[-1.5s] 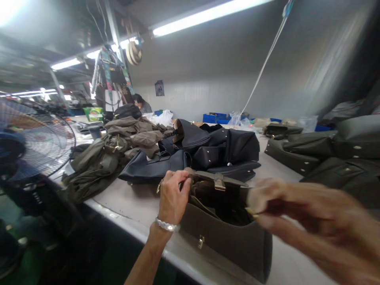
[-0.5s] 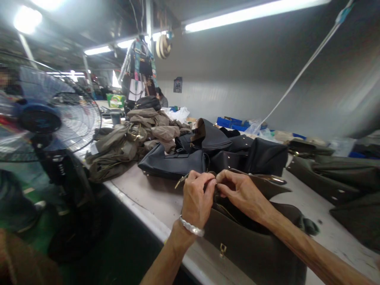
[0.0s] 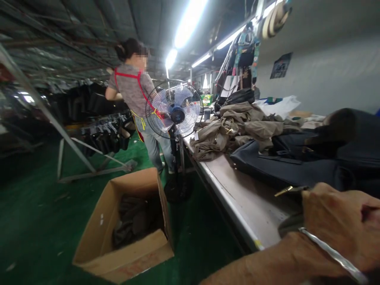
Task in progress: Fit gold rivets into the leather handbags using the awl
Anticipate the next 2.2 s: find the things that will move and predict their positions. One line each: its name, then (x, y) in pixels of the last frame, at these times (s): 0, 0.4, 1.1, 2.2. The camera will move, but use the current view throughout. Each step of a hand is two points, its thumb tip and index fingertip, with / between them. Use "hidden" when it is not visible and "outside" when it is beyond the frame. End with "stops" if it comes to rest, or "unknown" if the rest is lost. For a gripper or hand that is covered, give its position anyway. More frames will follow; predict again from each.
olive leather handbag with gold clasp: (292, 226) outside outside outside
left hand: outside outside (337, 224)/(340, 219) (353, 216)/(343, 229)

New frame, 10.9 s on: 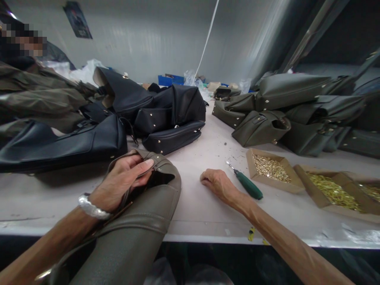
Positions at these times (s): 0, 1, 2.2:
olive leather handbag with gold clasp: (137, 222) (133, 212) (137, 231)
small gold rivet cap: hidden (155, 155) (161, 162)
left hand: (162, 160)/(153, 167) (153, 158)/(153, 166) (157, 166)/(160, 168)
right hand: (205, 181)/(202, 184) (159, 157)/(159, 160) (163, 164)/(170, 167)

